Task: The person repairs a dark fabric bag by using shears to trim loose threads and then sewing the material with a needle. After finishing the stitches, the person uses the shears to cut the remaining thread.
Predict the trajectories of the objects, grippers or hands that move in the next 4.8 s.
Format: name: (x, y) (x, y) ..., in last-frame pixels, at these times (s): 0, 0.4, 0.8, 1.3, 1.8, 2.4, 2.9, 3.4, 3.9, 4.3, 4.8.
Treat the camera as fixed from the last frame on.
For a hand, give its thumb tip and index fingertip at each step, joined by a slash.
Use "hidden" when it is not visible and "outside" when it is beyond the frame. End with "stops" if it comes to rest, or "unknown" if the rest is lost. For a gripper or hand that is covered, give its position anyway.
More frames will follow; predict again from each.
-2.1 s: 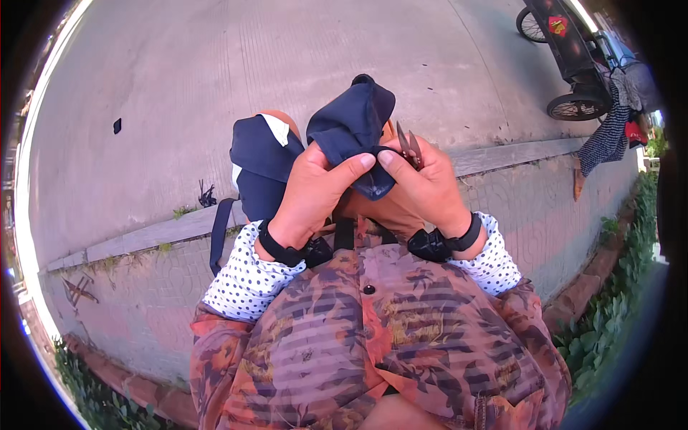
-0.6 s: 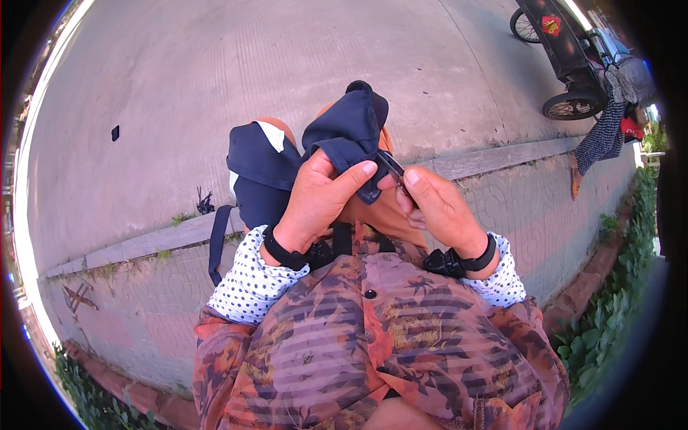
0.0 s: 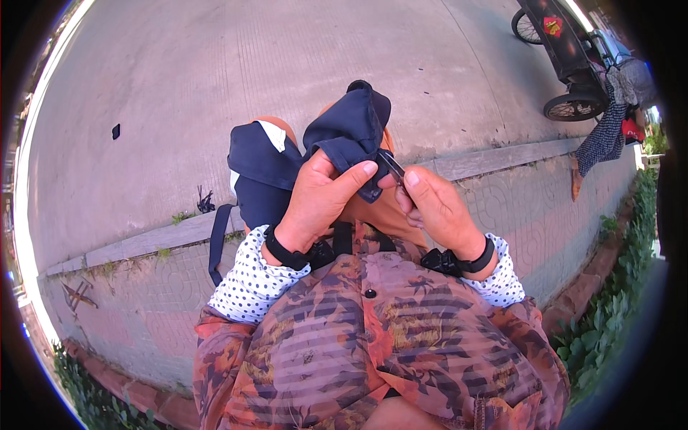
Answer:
red-handled thread snips: (396, 172) (395, 168) (394, 169) (394, 175) (393, 173) (394, 172) (401, 182) (411, 161) (412, 153) (416, 164) (426, 158)
left hand: (370, 162)/(370, 158) (372, 163)/(372, 159) (377, 172)/(379, 167) (369, 166)/(368, 163) (373, 168)/(374, 167) (373, 169)/(374, 168) (374, 171)/(378, 165) (371, 173)/(375, 166) (364, 174)/(367, 170) (364, 183)/(371, 171) (364, 175)/(372, 180)
right hand: (411, 175)/(388, 188) (411, 173)/(388, 187) (409, 176)/(388, 187) (410, 180)/(388, 192) (407, 180)/(387, 191) (409, 180)/(388, 186) (416, 184)/(387, 190) (387, 182)/(393, 167) (394, 170)/(392, 167) (399, 176)/(398, 175) (409, 174)/(406, 171)

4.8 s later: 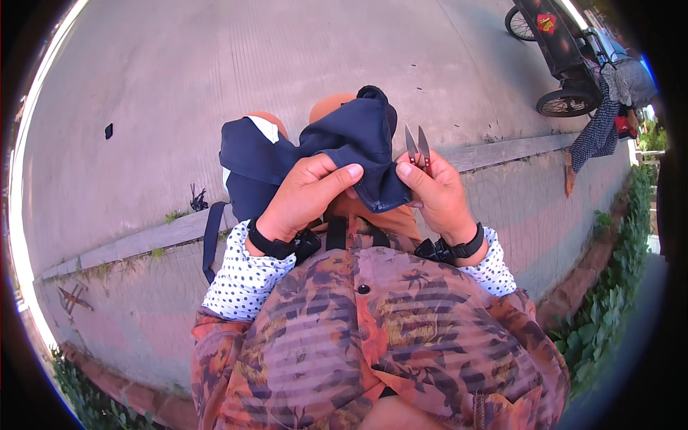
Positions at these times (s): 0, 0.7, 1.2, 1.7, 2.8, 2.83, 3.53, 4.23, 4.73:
dark navy fabric with white lining: (326, 145) (324, 145) (325, 145) (327, 140) (328, 141) (328, 141) (327, 146) (298, 161) (245, 139)
red-handled thread snips: (419, 152) (418, 152) (413, 159) (408, 160) (411, 166) (411, 166) (417, 158) (395, 121) (358, 108)
left hand: (356, 169)/(365, 174) (350, 163)/(361, 173) (351, 165)/(364, 166) (341, 154)/(350, 164) (336, 151)/(352, 154) (337, 151)/(353, 156) (345, 174)/(351, 157) (229, 181)/(254, 149) (120, 170)/(139, 125)
right hand: (402, 168)/(399, 165) (404, 166)/(398, 165) (390, 174)/(391, 165) (391, 179)/(387, 171) (395, 185)/(390, 176) (394, 185)/(389, 175) (389, 174)/(394, 168) (379, 130)/(376, 104) (348, 124)/(346, 121)

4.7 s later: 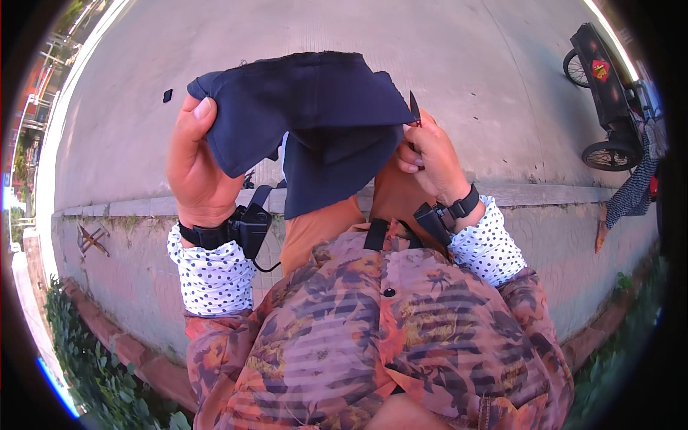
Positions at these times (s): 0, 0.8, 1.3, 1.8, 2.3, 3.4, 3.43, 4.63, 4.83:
dark navy fabric with white lining: (312, 118) (284, 41) (369, 83) (340, 161) (337, 162) (337, 151) stops
red-handled thread snips: (415, 115) (443, 13) (539, 139) (435, 171) (435, 194) (420, 120) (420, 125) (426, 130) (430, 127)
left hand: (193, 114)/(220, 81) (157, 10)/outside (243, 48)/(270, 33) (244, 156)/(249, 155) (275, 186)/(273, 184) (302, 150)/(307, 142) (299, 151)/(303, 142) (291, 152)/(295, 134) (292, 150)/(297, 135)
right hand: (404, 128)/(402, 125) (416, 14)/(428, 27) (512, 146)/(506, 125) (422, 183)/(425, 183) (421, 208)/(422, 199) (400, 134)/(396, 116) (399, 139)/(397, 121) (413, 135)/(412, 135) (416, 133)/(415, 132)

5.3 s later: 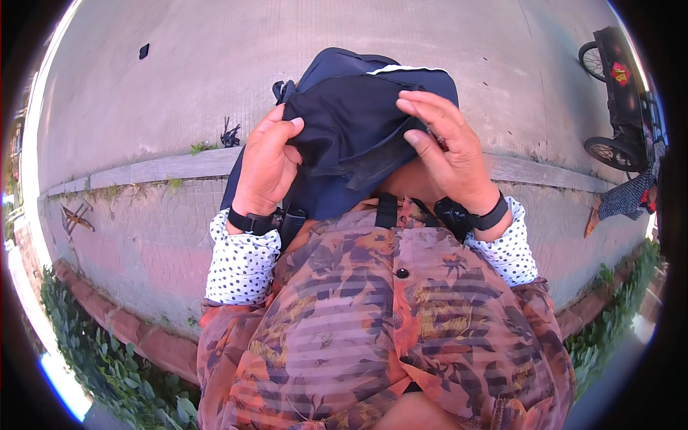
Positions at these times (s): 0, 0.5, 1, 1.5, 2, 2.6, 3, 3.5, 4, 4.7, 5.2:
dark navy fabric with white lining: (349, 127) (355, 119) (357, 116) (360, 109) (346, 119) (351, 121) (344, 125) (347, 123) stops
red-handled thread snips: (436, 134) (404, 167) (384, 156) (423, 117) (427, 105) (456, 86) (411, 126) (366, 180) (363, 183) (360, 174) (359, 176)
left hand: (294, 118)/(311, 102) (290, 116)/(306, 108) (278, 121)/(292, 114) (284, 133)/(291, 118) (274, 126)/(288, 117) (282, 125)/(298, 119) (300, 146)/(305, 132) (319, 162)/(317, 137) (315, 154)/(314, 143) (328, 167)/(323, 160) (332, 172)/(330, 164)
right hand: (414, 133)/(408, 109) (399, 171)/(390, 163) (381, 162)/(376, 155) (416, 124)/(415, 111) (424, 118)/(430, 102) (445, 92)/(446, 80) (419, 129)/(391, 122) (376, 171)/(354, 196) (371, 180)/(356, 201) (368, 171)/(352, 191) (369, 176)/(348, 189)

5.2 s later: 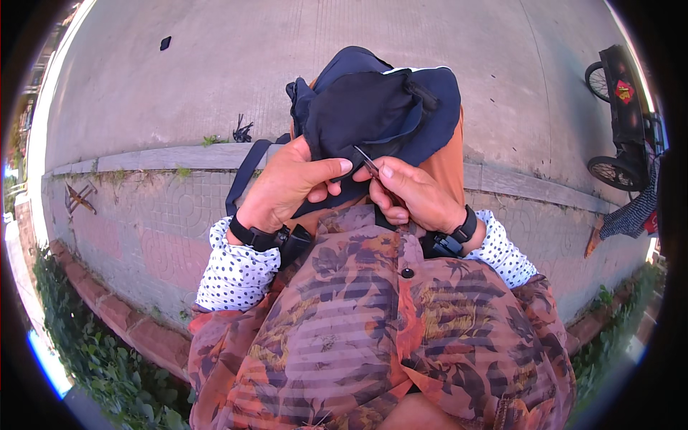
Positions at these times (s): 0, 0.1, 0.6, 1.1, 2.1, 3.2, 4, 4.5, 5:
dark navy fabric with white lining: (369, 116) (368, 115) (368, 115) (367, 114) (379, 109) (375, 123) (361, 123) stops
red-handled thread snips: (373, 168) (371, 167) (376, 164) (377, 164) (372, 170) (396, 104) (365, 102) (322, 65) (332, 66)
left hand: (349, 161)/(347, 154) (347, 160)/(345, 155) (351, 165)/(345, 162) (354, 168)/(348, 150) (349, 161)/(345, 151) (334, 133)/(335, 130) (327, 140)/(326, 136) (316, 151)/(306, 123) (325, 167)/(330, 128)
right hand: (383, 167)/(362, 181) (383, 167)/(361, 182) (387, 164)/(367, 182) (388, 167)/(372, 181) (381, 165)/(365, 187) (391, 120)/(392, 105) (368, 114)/(370, 106) (326, 76)/(331, 67) (331, 77)/(331, 68)

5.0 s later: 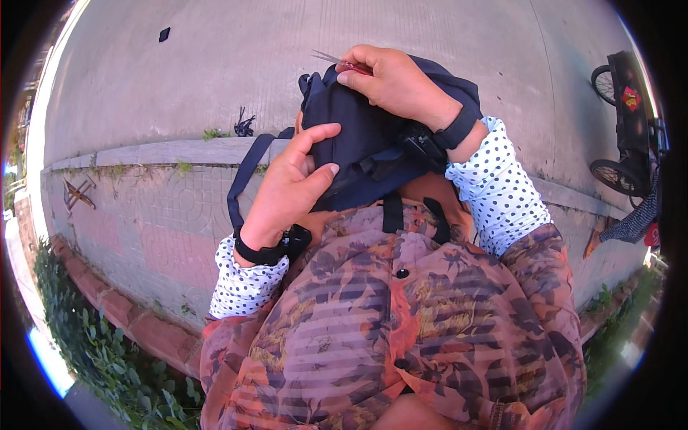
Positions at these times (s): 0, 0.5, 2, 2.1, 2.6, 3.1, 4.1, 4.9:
dark navy fabric with white lining: (373, 131) (380, 126) (374, 119) (374, 119) (371, 118) (370, 118) stops
red-handled thread snips: (343, 64) (386, 173) (360, 159) (358, 154) (357, 155) (353, 147) (347, 128) (344, 128)
left hand: (336, 173)/(341, 132) (337, 169)/(333, 118) (340, 169)/(329, 115) (341, 170)/(330, 114) (341, 171)/(323, 111) (344, 173)/(324, 109) (346, 176)/(322, 110) (341, 180)/(321, 116)
right hand: (342, 76)/(342, 67) (398, 166)/(381, 190) (366, 149)/(365, 180) (363, 145)/(366, 176) (363, 144)/(363, 172) (358, 136)/(365, 168) (354, 124)/(353, 152) (350, 118)/(346, 147)

